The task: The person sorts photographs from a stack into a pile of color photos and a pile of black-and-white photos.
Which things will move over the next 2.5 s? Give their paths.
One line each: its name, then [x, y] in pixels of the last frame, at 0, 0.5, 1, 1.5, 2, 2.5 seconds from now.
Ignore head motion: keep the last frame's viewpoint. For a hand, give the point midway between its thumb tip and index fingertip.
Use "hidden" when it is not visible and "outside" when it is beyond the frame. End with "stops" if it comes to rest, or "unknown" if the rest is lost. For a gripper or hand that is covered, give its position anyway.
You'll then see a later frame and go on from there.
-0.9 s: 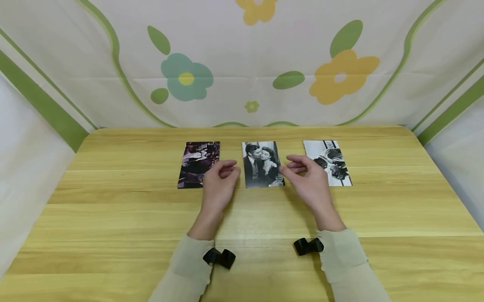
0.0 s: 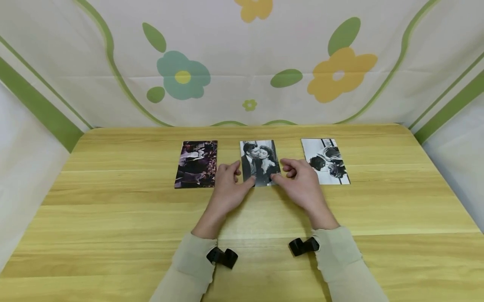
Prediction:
black-and-white photo of a couple: [261, 163] [260, 163] [258, 159] [258, 152] [295, 150] [327, 155]
left hand: [246, 169] [248, 169] [241, 165] [241, 159] [280, 155] [314, 160]
right hand: [278, 169] [275, 169] [274, 164] [279, 157] [315, 151] [350, 156]

